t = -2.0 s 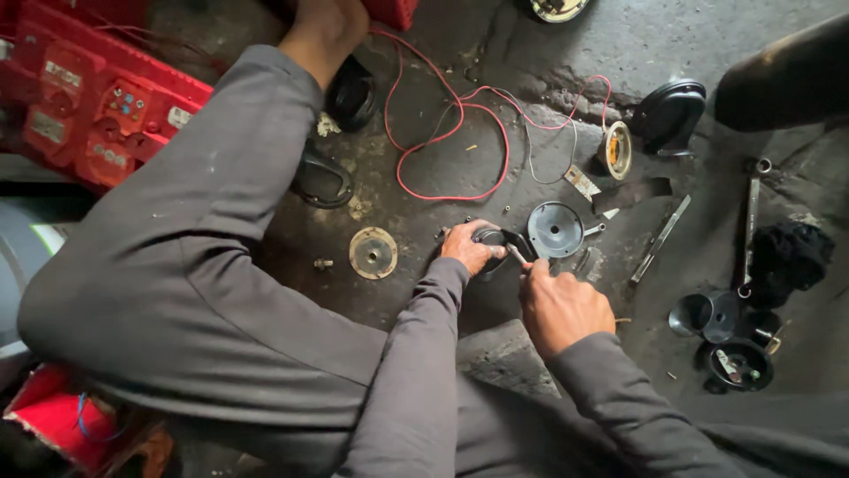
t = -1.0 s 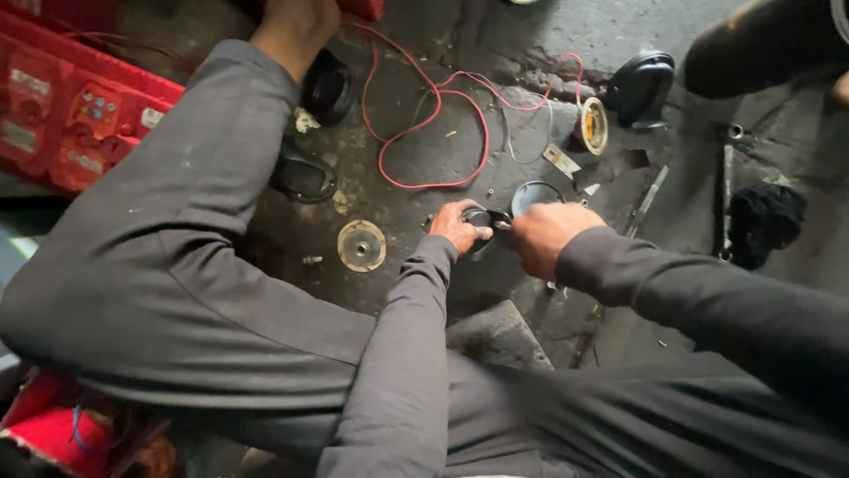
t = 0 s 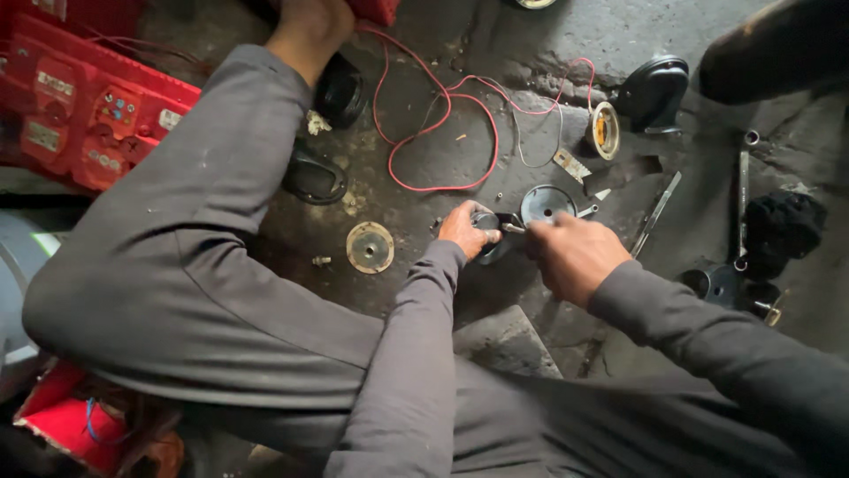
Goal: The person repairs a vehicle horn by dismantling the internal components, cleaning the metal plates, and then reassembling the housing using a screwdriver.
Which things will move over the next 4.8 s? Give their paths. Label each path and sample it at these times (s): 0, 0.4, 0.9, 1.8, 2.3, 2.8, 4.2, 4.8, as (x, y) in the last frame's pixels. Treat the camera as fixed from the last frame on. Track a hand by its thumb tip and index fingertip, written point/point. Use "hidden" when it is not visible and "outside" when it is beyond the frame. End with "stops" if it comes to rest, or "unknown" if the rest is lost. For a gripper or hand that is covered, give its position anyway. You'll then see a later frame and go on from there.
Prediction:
red and grey handled socket screwdriver: (533, 232) (533, 232) (537, 232) (501, 189) (497, 189) (500, 193) (608, 190) (646, 256)
grey snail-shaped horn housing: (488, 231) (485, 230) (491, 233) (468, 207) (470, 208) (470, 210) (458, 172) (491, 221)
left hand: (498, 237)/(485, 217) (497, 237)/(486, 217) (503, 245)/(494, 223) (482, 209)/(462, 192) (489, 213)/(461, 193) (490, 215)/(466, 193) (453, 178)/(455, 152) (527, 240)/(497, 165)
right hand: (538, 253)/(540, 233) (537, 244)/(550, 228) (542, 252)/(533, 233) (502, 195)/(504, 186) (497, 209)/(493, 193) (501, 193)/(508, 170) (628, 204)/(607, 187) (674, 282)/(664, 233)

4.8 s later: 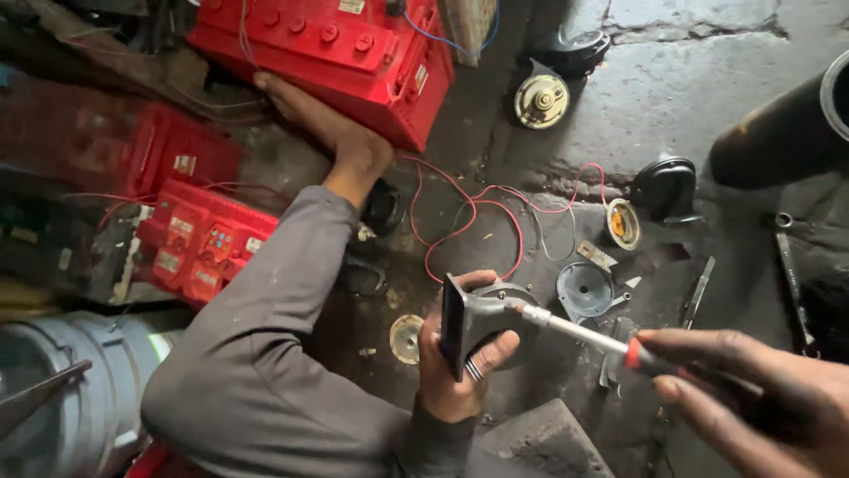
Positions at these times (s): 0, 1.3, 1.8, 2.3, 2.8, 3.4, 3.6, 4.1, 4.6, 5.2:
red and grey handled socket screwdriver: (637, 355) (621, 334) (624, 306) (602, 282) (598, 298) (593, 309) (586, 310) (571, 274) (566, 284) (566, 282)
grey snail-shaped horn housing: (483, 324) (487, 335) (504, 322) (514, 329) (512, 329) (508, 332) (503, 334) (507, 300) (509, 307) (508, 307)
left hand: (512, 341)/(488, 276) (511, 328)/(490, 277) (530, 330)/(510, 285) (531, 342)/(517, 296) (522, 339)/(515, 287) (511, 344)/(499, 283) (509, 342)/(504, 286) (509, 301)/(511, 286) (510, 307)/(514, 294) (510, 305)/(510, 295)
right hand: (666, 381)/(651, 333) (681, 373)/(624, 305) (654, 347)/(634, 302) (638, 323)/(608, 257) (651, 351)/(610, 308) (659, 372)/(608, 317) (638, 364)/(593, 314) (578, 281)/(582, 267) (571, 290)/(577, 278) (573, 291)/(579, 272)

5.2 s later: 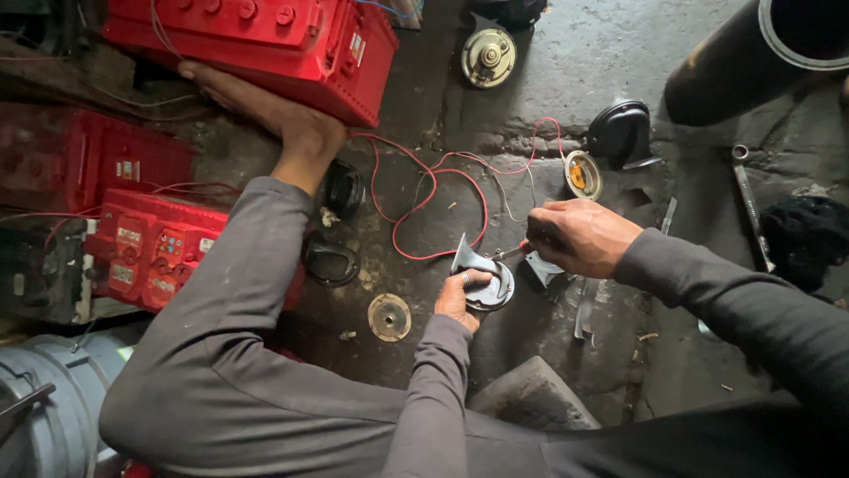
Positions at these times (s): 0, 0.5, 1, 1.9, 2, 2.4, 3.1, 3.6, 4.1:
red and grey handled socket screwdriver: (527, 244) (509, 203) (441, 198) (428, 202) stops
grey snail-shaped horn housing: (482, 278) (446, 258) (424, 256) (474, 231) (479, 232) (481, 234) (472, 241) (455, 292) (449, 291)
round black horn coil cover: hidden hidden hidden (457, 256) (453, 254) (422, 274) (410, 286) (410, 286) hidden
rusty brown diaphragm disc: hidden hidden hidden (481, 246) (485, 251) (478, 253) (471, 261) (389, 245) (400, 239)
left hand: (483, 275)/(483, 265) (445, 256)/(447, 248) (426, 246)/(433, 242) (484, 271)/(441, 245) (479, 268)/(437, 243) (439, 290)/(400, 266) (468, 261)/(460, 254) (391, 250)/(375, 250) (403, 243)/(389, 244)
right hand: (537, 252)/(540, 233) (529, 193)/(527, 191) (463, 214)/(457, 195) (491, 222)/(464, 226) (501, 220)/(470, 227) (510, 219)/(471, 226) (493, 229)/(463, 238) (476, 262)/(458, 269) (463, 269)/(465, 275)

